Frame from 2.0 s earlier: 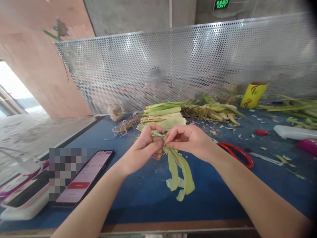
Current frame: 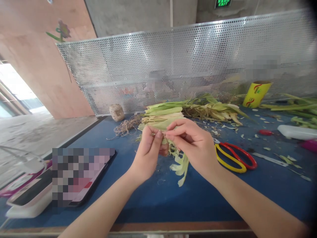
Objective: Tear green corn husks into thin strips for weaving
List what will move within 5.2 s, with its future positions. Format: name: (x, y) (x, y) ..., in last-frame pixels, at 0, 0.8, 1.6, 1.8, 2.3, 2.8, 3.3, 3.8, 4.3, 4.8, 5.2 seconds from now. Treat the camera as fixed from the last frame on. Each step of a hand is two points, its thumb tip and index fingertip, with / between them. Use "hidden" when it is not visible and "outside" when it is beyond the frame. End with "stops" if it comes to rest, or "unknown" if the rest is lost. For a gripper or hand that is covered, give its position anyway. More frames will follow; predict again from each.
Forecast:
pale green corn husk strip bundle: (180, 162) (185, 162) (188, 162) (188, 166) (190, 162) (189, 159) (188, 157) (186, 154) (187, 157) (179, 159) (182, 166)
left hand: (162, 132)/(159, 139) (140, 120)/(161, 123) (168, 142)/(168, 135) (170, 148)/(175, 138) (166, 146)/(163, 148) (166, 144)/(163, 147) (171, 142)/(165, 139) (165, 143)/(166, 148) (164, 143)/(167, 145) (165, 136)/(164, 147) (165, 133)/(165, 142)
right hand: (170, 137)/(169, 139) (173, 133)/(174, 133) (172, 143)/(170, 125) (172, 146)/(166, 127) (171, 143)/(166, 128) (167, 139)/(164, 139) (172, 139)/(169, 141) (172, 140)/(170, 142) (174, 140)/(173, 141) (178, 136)/(175, 134) (173, 142)/(168, 144)

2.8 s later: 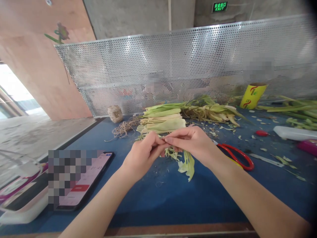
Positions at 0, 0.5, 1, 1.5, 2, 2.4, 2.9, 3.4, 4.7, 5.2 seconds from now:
pale green corn husk strip bundle: (186, 161) (186, 159) (184, 156) (184, 159) (177, 161) (180, 168) (165, 162) (167, 161) (181, 144) (179, 146)
left hand: (164, 146)/(161, 149) (169, 144)/(163, 141) (163, 145)/(164, 150) (162, 145)/(165, 147) (163, 138)/(162, 149) (163, 135)/(163, 144) (154, 129)/(152, 136) (154, 128)/(154, 135) (163, 140)/(164, 138) (160, 138)/(162, 137)
right hand: (165, 141)/(162, 141) (169, 141)/(167, 143) (170, 142)/(168, 144) (172, 142)/(171, 143) (176, 138)/(172, 136) (171, 144)/(166, 146) (167, 150)/(164, 154) (158, 147)/(169, 133) (172, 142)/(172, 143) (208, 138)/(212, 137)

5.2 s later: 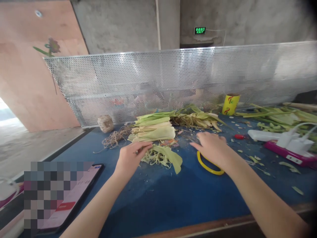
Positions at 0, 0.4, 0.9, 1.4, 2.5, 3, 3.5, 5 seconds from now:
pale green corn husk strip bundle: (167, 153) (167, 161) (166, 162) (164, 164) (165, 163) (161, 166) stops
scissors with red and yellow handles: (206, 161) (205, 156) (199, 148) (188, 164) (181, 166) (186, 163) (183, 173) (178, 171)
right hand: (193, 145)/(197, 143) (211, 159)/(209, 156) (200, 152)/(204, 141) (191, 167)/(193, 154) (183, 171)/(186, 164) (189, 170)/(193, 155) (189, 181)/(193, 164) (182, 176)/(186, 167)

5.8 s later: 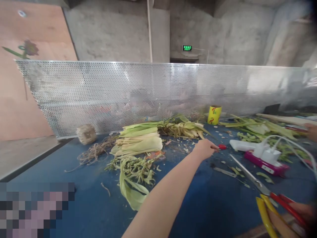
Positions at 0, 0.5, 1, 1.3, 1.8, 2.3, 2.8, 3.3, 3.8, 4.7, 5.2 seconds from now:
pale green corn husk strip bundle: (131, 188) (131, 188) (131, 188) (131, 188) (131, 188) (115, 204) (127, 173) (133, 165) (118, 166) (119, 167) (127, 171)
scissors with red and yellow handles: hidden hidden (226, 187) (187, 179) (175, 183) (175, 189) stops
left hand: (217, 150)/(216, 149) (221, 153)/(224, 149) (162, 158)/(177, 158) (111, 168)/(132, 163) (113, 169)/(124, 169) (103, 163)/(112, 164) (99, 154)/(107, 152) (122, 166)/(130, 163) (128, 162)/(133, 162) (131, 167)/(133, 164) (132, 176)/(135, 178)

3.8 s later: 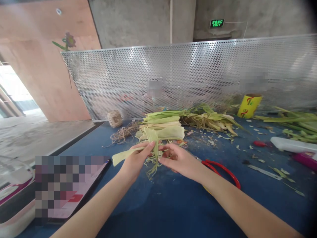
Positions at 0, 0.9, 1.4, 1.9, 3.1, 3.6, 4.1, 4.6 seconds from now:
pale green corn husk strip bundle: (148, 145) (148, 146) (156, 151) (166, 156) (165, 160) (171, 158) (162, 157) (164, 160)
left hand: (156, 143)/(159, 144) (159, 148)/(160, 146) (161, 156)/(163, 158) (160, 178)/(173, 151) (158, 165)/(162, 136) (161, 158)/(169, 153) (153, 145)/(152, 147) (149, 144)/(154, 146)
right hand: (158, 159)/(159, 151) (157, 166)/(159, 168) (164, 151)/(164, 142) (169, 145)/(165, 140) (176, 135)/(171, 132) (171, 140)/(166, 142) (160, 162)/(161, 146) (163, 149)/(162, 150)

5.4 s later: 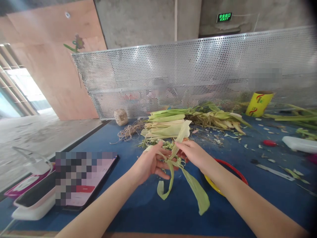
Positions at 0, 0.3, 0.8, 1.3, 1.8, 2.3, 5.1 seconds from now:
pale green corn husk strip bundle: (174, 161) (173, 160) (173, 158) (173, 158) (173, 151) (175, 150) hidden
left hand: (164, 142)/(173, 155) (170, 154)/(170, 152) (172, 156)/(170, 149) (176, 163)/(171, 147) (170, 160)/(165, 155) (155, 176)/(156, 164) unknown
right hand: (174, 141)/(177, 154) (172, 142)/(175, 154) (169, 149)/(169, 155) (175, 144)/(170, 148) (177, 139)/(177, 148) (180, 137)/(182, 144) unknown

